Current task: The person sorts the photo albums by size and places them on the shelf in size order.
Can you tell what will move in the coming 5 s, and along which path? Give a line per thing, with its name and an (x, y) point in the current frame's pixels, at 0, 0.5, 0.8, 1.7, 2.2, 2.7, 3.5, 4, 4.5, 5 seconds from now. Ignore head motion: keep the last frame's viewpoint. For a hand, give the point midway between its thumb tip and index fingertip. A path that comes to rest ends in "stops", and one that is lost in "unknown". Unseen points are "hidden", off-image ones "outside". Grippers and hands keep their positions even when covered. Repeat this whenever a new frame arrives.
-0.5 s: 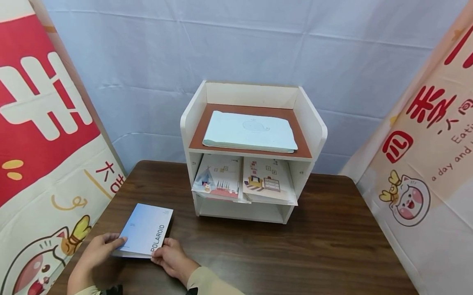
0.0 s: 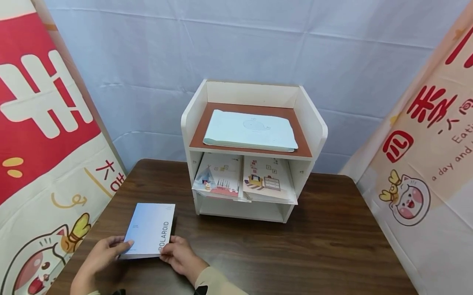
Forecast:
blue and white Polaroid photo album: (150, 229) (156, 230) (162, 230) (176, 232) (186, 232) (196, 231) (214, 229) (219, 228) (219, 219) hidden
left hand: (134, 239) (140, 240) (146, 240) (161, 240) (173, 241) (183, 241) (200, 240) (205, 240) (206, 232) unknown
right hand: (166, 245) (173, 246) (178, 246) (193, 247) (204, 248) (215, 247) (233, 243) (237, 242) (237, 232) unknown

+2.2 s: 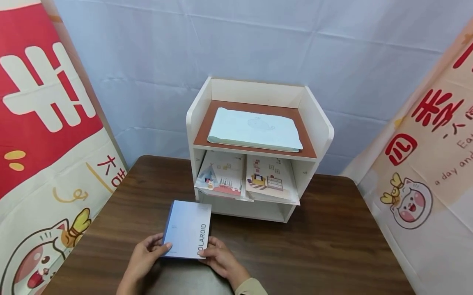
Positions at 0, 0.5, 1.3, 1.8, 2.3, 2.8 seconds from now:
blue and white Polaroid photo album: (187, 230) (197, 229) (215, 227) (220, 226) (221, 218) hidden
left hand: (174, 238) (184, 239) (201, 238) (206, 239) (207, 230) unknown
right hand: (206, 246) (216, 246) (234, 242) (238, 241) (238, 231) unknown

